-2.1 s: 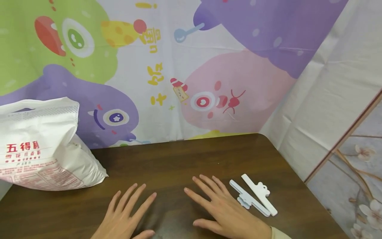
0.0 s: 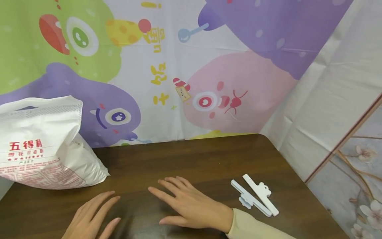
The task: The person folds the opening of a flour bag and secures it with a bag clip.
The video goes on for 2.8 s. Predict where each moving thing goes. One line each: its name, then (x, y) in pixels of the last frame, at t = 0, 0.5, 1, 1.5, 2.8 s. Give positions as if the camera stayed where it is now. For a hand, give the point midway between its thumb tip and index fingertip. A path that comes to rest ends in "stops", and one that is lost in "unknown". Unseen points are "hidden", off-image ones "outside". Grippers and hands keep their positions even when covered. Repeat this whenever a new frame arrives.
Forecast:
left hand: (122, 203) (120, 203) (113, 203) (106, 199) (41, 186)
right hand: (156, 201) (146, 199) (136, 191) (129, 188) (117, 181)

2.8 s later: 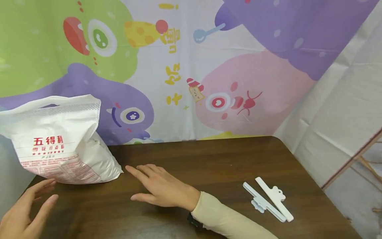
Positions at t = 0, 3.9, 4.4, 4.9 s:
white flour bag with red print: (58, 141) (69, 150) stops
right hand: (131, 179) (114, 165) (115, 168) (112, 166)

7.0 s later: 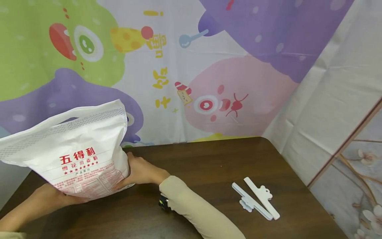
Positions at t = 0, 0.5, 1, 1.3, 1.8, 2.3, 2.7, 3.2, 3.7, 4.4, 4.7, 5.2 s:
white flour bag with red print: (79, 153) (81, 154) (86, 153) (89, 153) (89, 153) (94, 153) (102, 153) (108, 155) (115, 156) (122, 157) (126, 158) (132, 160)
left hand: (91, 182) (92, 184) (95, 183) (98, 183) (98, 184) (103, 183) (110, 184) (116, 184) (122, 185) (128, 186) (131, 187) (136, 188)
right hand: (121, 170) (123, 169) (128, 169) (130, 169) (131, 169) (134, 170) (141, 171) (146, 173) (152, 174) (160, 175) (163, 177) (168, 181)

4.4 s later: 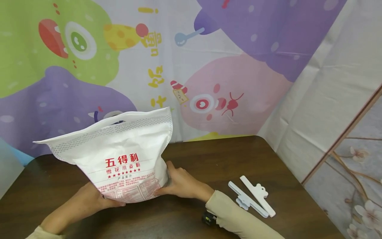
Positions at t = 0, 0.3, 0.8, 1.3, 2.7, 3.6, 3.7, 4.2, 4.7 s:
white flour bag with red print: (121, 158) (124, 159) (131, 161) (139, 163) (169, 170) (179, 173) stops
left hand: (126, 187) (130, 188) (135, 190) (142, 191) (167, 196) (176, 198) (176, 198) (174, 196) (166, 192)
right hand: (159, 176) (162, 178) (167, 182) (173, 184) (198, 189) (207, 193) (207, 193) (207, 191) (210, 188)

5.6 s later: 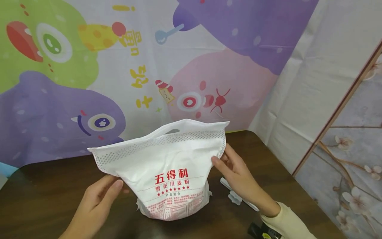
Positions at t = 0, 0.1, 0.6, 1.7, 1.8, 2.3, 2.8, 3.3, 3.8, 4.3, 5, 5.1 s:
left hand: (127, 177) (129, 176) (129, 171) (121, 159) (121, 158) (120, 157) (119, 156) (116, 154) (111, 146) (111, 148) (110, 152) (108, 152)
right hand: (209, 149) (208, 150) (212, 150) (212, 147) (212, 147) (212, 144) (213, 144) (215, 136) (216, 130) (216, 131) stops

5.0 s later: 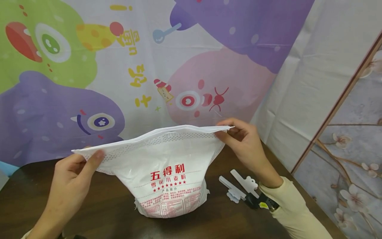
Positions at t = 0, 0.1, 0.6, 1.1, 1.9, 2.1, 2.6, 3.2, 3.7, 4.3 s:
white flour bag with red print: (166, 171) (166, 171) (166, 171) (166, 172) (166, 172) (166, 172) (167, 172) (168, 172) (172, 174) (173, 174)
left hand: (108, 149) (106, 150) (96, 150) (99, 149) (101, 152) (102, 152) (106, 146) unknown
right hand: (213, 130) (213, 131) (215, 133) (218, 128) (217, 130) (218, 130) (218, 133) (216, 136) (215, 140) (214, 141)

